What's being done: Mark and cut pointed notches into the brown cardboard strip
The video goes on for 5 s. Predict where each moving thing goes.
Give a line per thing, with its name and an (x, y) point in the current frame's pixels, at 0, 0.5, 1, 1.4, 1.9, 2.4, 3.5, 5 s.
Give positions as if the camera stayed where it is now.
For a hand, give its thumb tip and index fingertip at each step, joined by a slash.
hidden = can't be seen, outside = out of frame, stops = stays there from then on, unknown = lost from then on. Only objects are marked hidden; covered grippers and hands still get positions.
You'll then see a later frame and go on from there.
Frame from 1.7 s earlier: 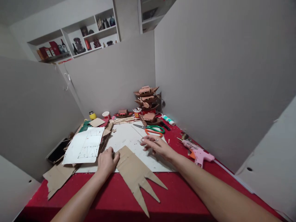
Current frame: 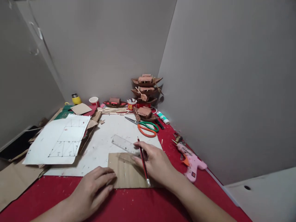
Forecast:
notched brown cardboard strip: (136, 173) (125, 157) (125, 157) (125, 157) (125, 157) (125, 157) (125, 157) (134, 162)
clear plastic ruler: (129, 147) (123, 159) (123, 170) (122, 166) (123, 168) (126, 166) (121, 175) (107, 152)
red pencil: (143, 161) (142, 171) (140, 173) (140, 175) (143, 177) (155, 153) (145, 174) (147, 166)
left hand: (108, 184)/(118, 174) (110, 153)/(110, 156) (107, 160)/(107, 166) (107, 150)/(103, 162) (109, 156)/(110, 160) (111, 173)/(105, 178) (110, 173)/(120, 165) (117, 186)/(120, 161)
right hand: (133, 158)/(132, 146) (134, 167)/(129, 159) (139, 176)/(136, 180) (146, 178)/(134, 163) (150, 181)/(136, 167) (149, 151)/(147, 140) (132, 176)/(129, 172) (144, 181)/(133, 148)

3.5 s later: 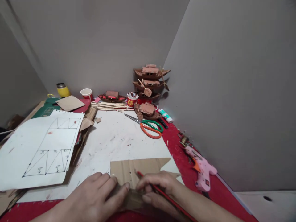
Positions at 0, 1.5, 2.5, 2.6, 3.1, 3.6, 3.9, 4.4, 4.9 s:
notched brown cardboard strip: (141, 170) (143, 182) (141, 189) stops
clear plastic ruler: (132, 199) (107, 161) stops
red pencil: (164, 196) (159, 178) (157, 172) stops
left hand: (116, 198)/(129, 185) (123, 207)/(125, 173) (119, 203)/(126, 177) (119, 202)/(126, 177) (121, 204)/(126, 176) (118, 196)/(127, 176) (118, 196)/(126, 176) (117, 200)/(126, 177) (119, 202)/(126, 176)
right hand: (146, 198)/(141, 192) (155, 196)/(140, 156) (158, 198)/(142, 156) (158, 197)/(143, 157) (160, 200)/(142, 157) (160, 196)/(144, 157) (159, 195)/(143, 157) (159, 193)/(142, 157) (158, 195)/(142, 157)

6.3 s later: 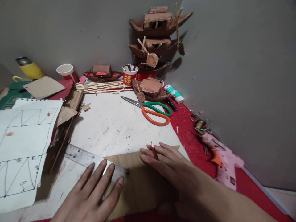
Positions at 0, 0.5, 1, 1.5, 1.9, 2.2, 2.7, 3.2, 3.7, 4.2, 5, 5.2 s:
clear plastic ruler: (96, 162) (95, 164) (96, 164) (97, 160) (97, 160) (97, 160) (95, 162) (96, 162) (96, 162) (95, 163) (98, 175) (98, 174)
red pencil: (161, 171) (162, 181) (147, 168) (128, 159) (126, 156) (126, 155) (127, 156) (139, 160) (150, 169) (157, 177) (152, 180) (167, 180)
left hand: (113, 212)/(122, 181) outside/(123, 182) outside/(124, 183) (116, 214)/(123, 181) (116, 214)/(123, 181) (115, 218)/(123, 181) outside/(124, 182) outside/(125, 182) outside/(125, 181) outside/(124, 183) (114, 215)/(126, 195) (115, 218)/(126, 192)
right hand: (163, 200)/(143, 157) (161, 206)/(142, 158) (119, 162)/(111, 166) (107, 161)/(110, 166) (106, 160)/(108, 166) (107, 160)/(107, 166) (111, 162)/(112, 171) (122, 166)/(124, 175) (129, 171)/(134, 180) (132, 173)/(136, 184) (136, 168)/(128, 155) (139, 162)/(130, 151)

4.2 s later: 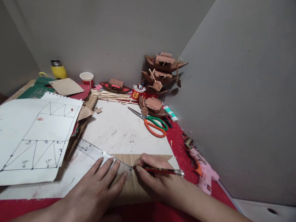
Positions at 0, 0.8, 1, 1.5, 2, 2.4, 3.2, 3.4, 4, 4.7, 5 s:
notched brown cardboard strip: (138, 186) (138, 186) (138, 186) (138, 186) (138, 186) (138, 186) (138, 186) (138, 186) (138, 186) (138, 186) (141, 180)
clear plastic ruler: (104, 157) (104, 169) (104, 168) (105, 162) (105, 158) (105, 158) (105, 158) (104, 157) (104, 157) (103, 169) (102, 169)
red pencil: (158, 170) (154, 173) (166, 173) (163, 156) (140, 149) (135, 148) (132, 145) (134, 146) (144, 151) (165, 169) (159, 179)
left hand: (110, 218)/(127, 177) (116, 205)/(128, 187) (115, 209)/(127, 186) (112, 219)/(127, 181) (111, 213)/(127, 174) (112, 212)/(127, 174) (110, 210)/(127, 172) (110, 211)/(128, 172) (110, 210)/(128, 172) (113, 217)/(126, 185) (118, 204)/(126, 185)
right hand: (138, 166)/(141, 175) (141, 164)/(136, 152) (145, 158)/(138, 149) (142, 155)/(136, 154) (122, 152)/(121, 152) (119, 152)/(117, 154) (120, 152)/(116, 156) (123, 154)/(120, 161) (132, 160)/(131, 170) (150, 160)/(141, 151) (152, 203)/(142, 156)

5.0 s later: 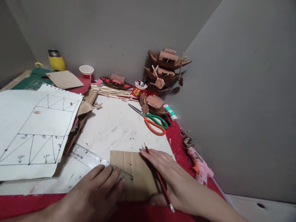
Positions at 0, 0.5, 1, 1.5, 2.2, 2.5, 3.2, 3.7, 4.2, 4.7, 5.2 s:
notched brown cardboard strip: (141, 176) (143, 167) (147, 175) (135, 190) (137, 189) (142, 187) (145, 179) (146, 178) (145, 173) (143, 171) (141, 172)
clear plastic ruler: (101, 165) (100, 145) (105, 151) (102, 160) (105, 171) (126, 180) (128, 173) (131, 173) (130, 172) (134, 168) (135, 168)
red pencil: (158, 176) (160, 172) (170, 177) (165, 183) (155, 167) (156, 167) (160, 174) (163, 175) (163, 172) (160, 167) (158, 167)
left hand: (118, 200)/(126, 182) (110, 189)/(115, 154) (103, 159)/(107, 148) (104, 163)/(108, 150) (115, 158)/(110, 160) (121, 159)/(114, 157) (120, 177)/(127, 150) (123, 179)/(126, 149) (125, 186)/(125, 154) (123, 191)/(126, 153) (123, 190)/(126, 153)
right hand: (151, 198)/(142, 153) (146, 185)/(152, 148) (153, 180)/(159, 153) (151, 174)/(150, 159) (143, 160)/(142, 148) (144, 160)/(142, 149) (146, 164)/(142, 151) (148, 165)/(144, 155) (148, 164)/(144, 160) (148, 167)/(143, 158) (148, 180)/(146, 152)

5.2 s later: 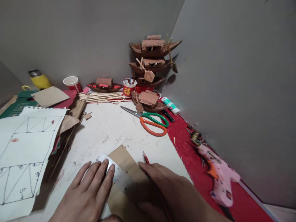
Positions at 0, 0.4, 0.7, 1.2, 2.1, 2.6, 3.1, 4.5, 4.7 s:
notched brown cardboard strip: (134, 194) (135, 196) (135, 197) (134, 197) (135, 196) (136, 202) stops
red pencil: (156, 184) (157, 185) (156, 187) (155, 188) (154, 188) (150, 178) (143, 149) (132, 152) (135, 153)
left hand: (117, 218)/(117, 169) (119, 221)/(115, 170) outside/(117, 173) outside/(118, 171) outside/(117, 172) (118, 221)/(123, 177) outside/(121, 176) (113, 220)/(121, 175) (113, 220)/(122, 175)
right hand: (147, 201)/(138, 167) (152, 206)/(138, 169) (152, 207)/(138, 173) (153, 207)/(138, 173) (153, 205)/(138, 174) (151, 199)/(135, 173) (121, 155)/(118, 155) (121, 161)/(122, 167) (125, 163)/(124, 171)

